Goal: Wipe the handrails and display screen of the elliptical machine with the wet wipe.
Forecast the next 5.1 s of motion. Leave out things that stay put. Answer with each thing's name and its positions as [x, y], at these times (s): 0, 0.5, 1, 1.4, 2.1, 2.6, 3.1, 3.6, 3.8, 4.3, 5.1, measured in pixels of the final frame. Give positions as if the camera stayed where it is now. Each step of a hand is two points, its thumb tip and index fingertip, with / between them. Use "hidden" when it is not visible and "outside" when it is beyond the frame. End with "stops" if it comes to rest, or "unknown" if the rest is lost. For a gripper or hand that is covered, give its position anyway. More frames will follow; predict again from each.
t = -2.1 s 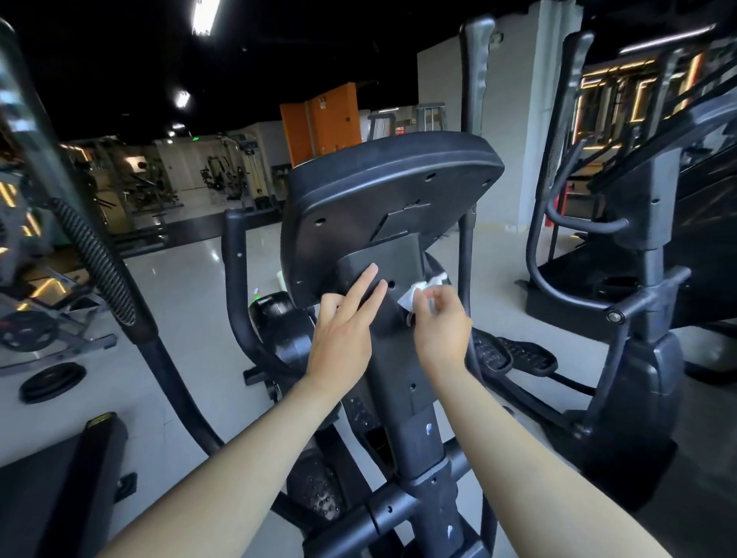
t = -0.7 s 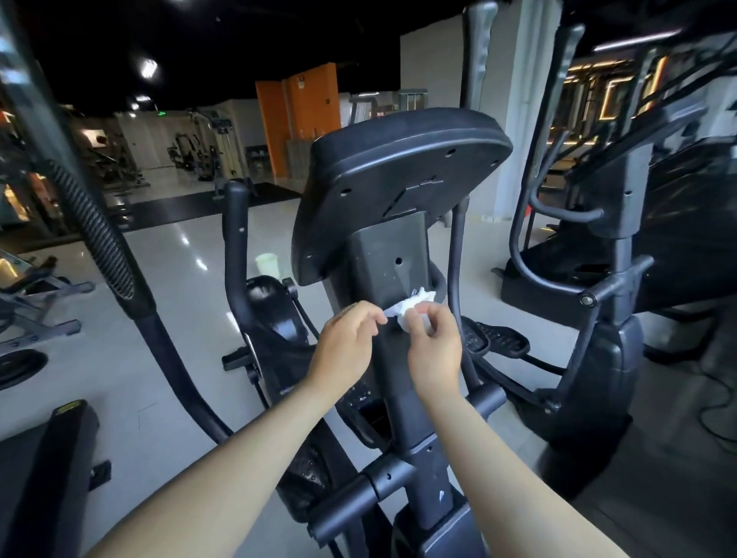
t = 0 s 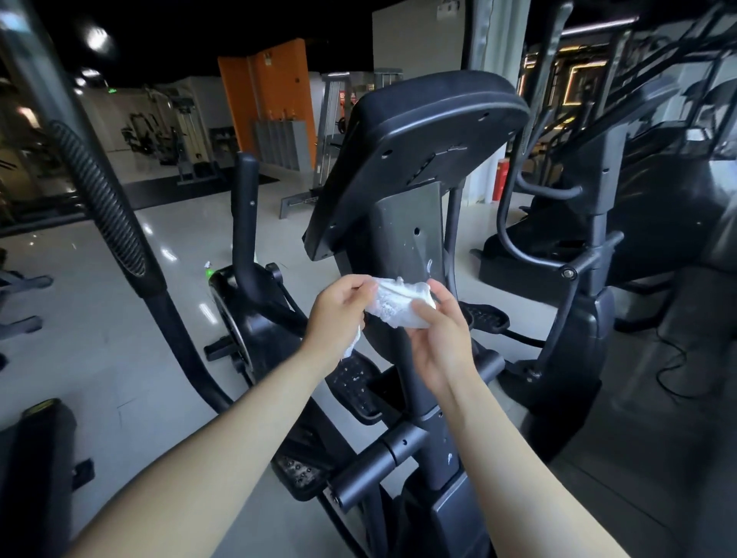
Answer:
white wet wipe: [398, 301] [394, 325] [431, 301] [440, 298] [445, 294] [441, 304] [439, 284] [420, 262] [394, 227] [388, 266] [392, 259]
crumpled white wipe: [351, 343] [346, 349] [384, 339] [381, 345] [409, 340] [397, 342] [396, 345] [372, 329] [354, 324] [352, 329] [355, 352]
left hand: [369, 284]/[378, 285] [378, 292]/[383, 294] [401, 279]/[405, 282] [402, 282]/[411, 281] [440, 283]/[436, 280] [419, 276]/[420, 276] [439, 282]/[437, 268] [408, 260]/[402, 251] [379, 250]/[367, 249] [367, 258]/[366, 252] [373, 274]/[355, 261]
right hand: [412, 310]/[420, 285] [409, 317]/[416, 289] [468, 292]/[462, 279] [468, 282]/[469, 262] [460, 284]/[463, 262] [468, 280]/[467, 267] [448, 282]/[440, 258] [425, 260]/[431, 248] [405, 218]/[400, 226] [402, 256]/[402, 256] [396, 261]/[391, 263]

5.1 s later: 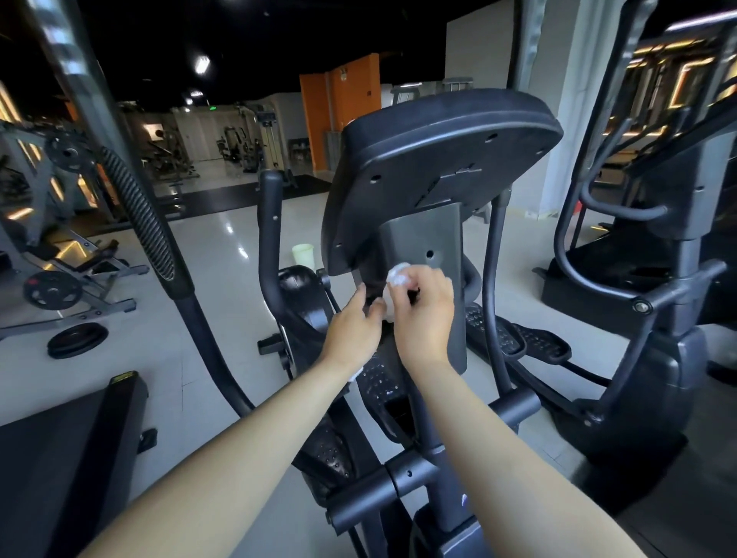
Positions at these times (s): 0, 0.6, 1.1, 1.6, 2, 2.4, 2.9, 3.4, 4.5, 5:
white wet wipe: [396, 283] [413, 265] [426, 305] [435, 302] [428, 266] [433, 298] [438, 325] [433, 345] [449, 334] [449, 318]
left hand: [379, 296]/[368, 280] [397, 301]/[360, 286] [398, 304]/[361, 290] [399, 305]/[362, 291] [400, 305]/[360, 290] [401, 305]/[362, 292] [419, 327]/[367, 302] [421, 334]/[367, 302] [424, 341]/[370, 311] [425, 348]/[370, 312]
right hand: [402, 285]/[392, 287] [413, 271]/[408, 265] [440, 296]/[427, 289] [445, 297]/[437, 289] [443, 256]/[436, 249] [459, 285]/[455, 291] [461, 325]/[452, 317] [439, 341]/[438, 339] [455, 329]/[458, 323] [457, 314]/[460, 304]

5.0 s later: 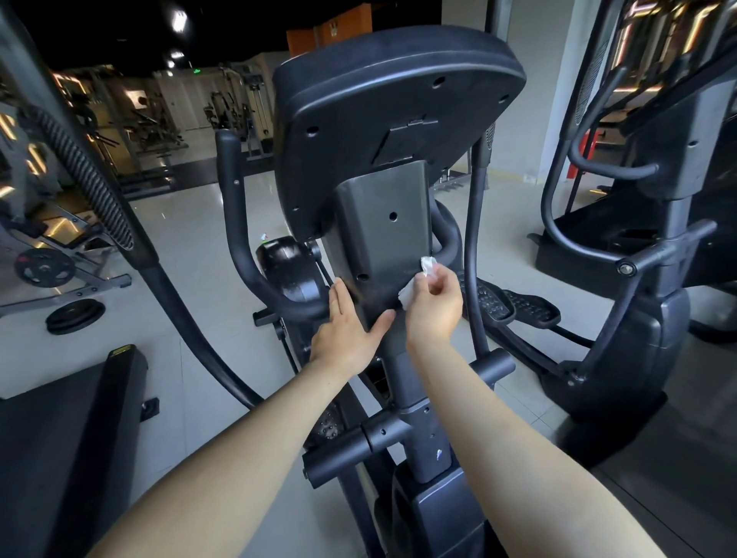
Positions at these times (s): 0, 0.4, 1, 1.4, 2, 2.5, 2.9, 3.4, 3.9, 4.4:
white wet wipe: [416, 282] [417, 349] [408, 344] [355, 278] [346, 283] [373, 343] [360, 313] [382, 298] [410, 346] [394, 357]
left hand: [391, 311]/[338, 278] [390, 316]/[337, 280] [387, 325]/[338, 283] [356, 330]/[341, 281] [343, 335]/[341, 288] [331, 333]/[341, 290] [336, 328]/[347, 293] [351, 331]/[353, 302] [376, 324]/[356, 317] [379, 340]/[360, 323]
right hand: [424, 278]/[427, 267] [425, 345]/[423, 344] [420, 340]/[421, 338] [360, 284]/[358, 275] [356, 285]/[356, 291] [371, 345]/[371, 353] [366, 309]/[368, 321] [387, 290]/[383, 291] [425, 334]/[420, 342] [407, 352]/[405, 357]

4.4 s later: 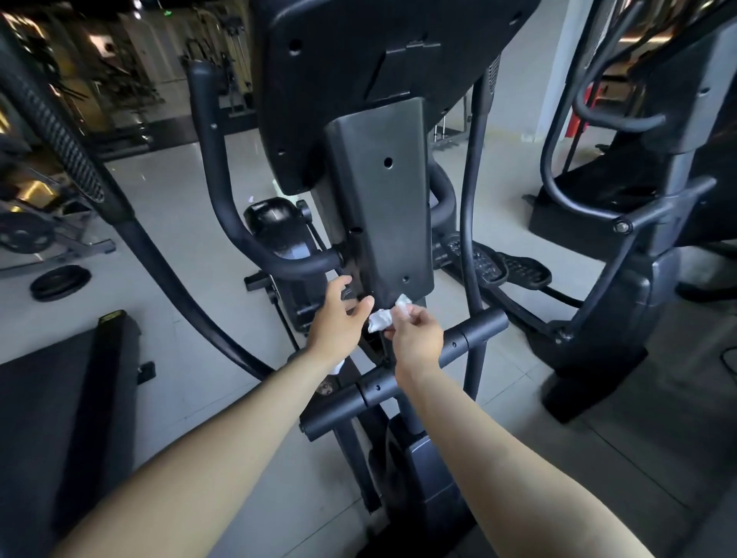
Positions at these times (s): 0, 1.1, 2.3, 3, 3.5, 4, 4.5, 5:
white wet wipe: [388, 314] [382, 305] [369, 299] [389, 267] [423, 257] [413, 268] [402, 291] [408, 302]
crumpled white wipe: [336, 367] [328, 375] hidden [348, 367] [368, 367] [365, 363] [361, 370] [363, 376]
left hand: [373, 296]/[353, 280] [360, 321]/[354, 282] [365, 316]/[354, 280] [378, 281]/[348, 270] [388, 286]/[345, 275] [401, 284]/[359, 267] [384, 286]/[360, 272] [395, 299]/[366, 279]
right hand: [402, 309]/[399, 313] [393, 300]/[390, 298] [378, 294]/[380, 297] [399, 263]/[403, 263] [435, 255]/[434, 251] [427, 260]/[427, 266] [411, 288]/[410, 292] [420, 293]/[418, 294]

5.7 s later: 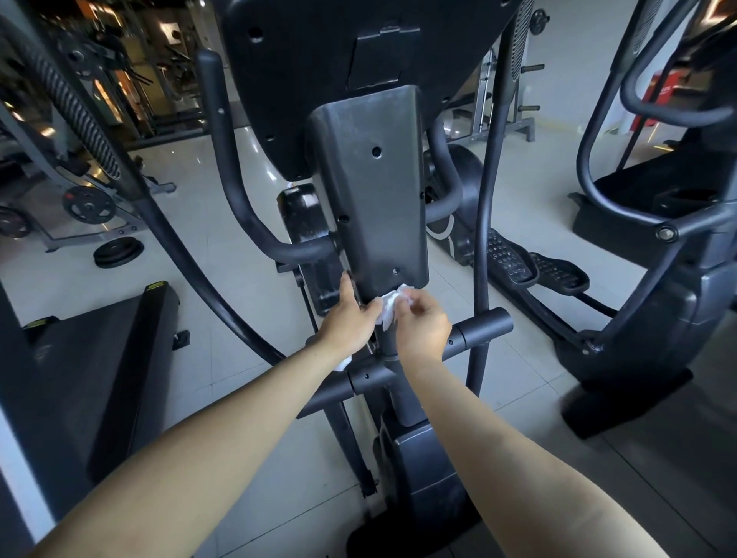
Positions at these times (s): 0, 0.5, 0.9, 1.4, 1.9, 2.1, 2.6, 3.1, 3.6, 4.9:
white wet wipe: [391, 304] [366, 285] [376, 307] [388, 341] [382, 350] [380, 359] [376, 385] [382, 372] [387, 363] [383, 382]
crumpled white wipe: [343, 364] [329, 361] [323, 372] [322, 388] [326, 393] [318, 397] [307, 414] [321, 405] [334, 396] [321, 411]
left hand: [380, 299]/[356, 269] [364, 299]/[352, 268] [354, 317]/[348, 279] [370, 329]/[364, 309] [359, 336]/[370, 339] [350, 358]/[364, 349] [369, 370]/[370, 372] [396, 378]/[386, 367] [367, 330]/[373, 334] [385, 372]/[389, 357]
right hand: [405, 299]/[396, 296] [374, 283]/[367, 279] [387, 297]/[383, 300] [401, 341]/[403, 340] [398, 352]/[390, 349] [401, 361]/[390, 354] [374, 353]/[373, 365] [389, 345]/[378, 355] [408, 368]/[399, 355] [395, 357]/[395, 337]

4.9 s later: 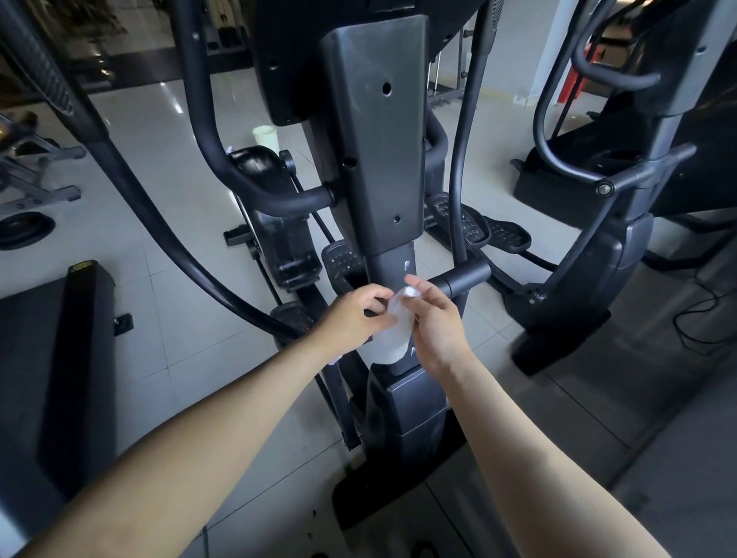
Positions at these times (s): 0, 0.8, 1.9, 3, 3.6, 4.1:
white wet wipe: [394, 326] [403, 292] [407, 267] [403, 285] [418, 271] hidden
crumpled white wipe: [335, 359] [357, 334] [355, 329] hidden hidden hidden
left hand: [396, 316]/[397, 302] [388, 273]/[386, 276] [386, 265]/[377, 273] stops
right hand: [404, 301]/[403, 282] [412, 291]/[410, 285] [413, 259]/[422, 260] [413, 278]/[414, 272] [417, 278]/[412, 269] [413, 289]/[407, 271]

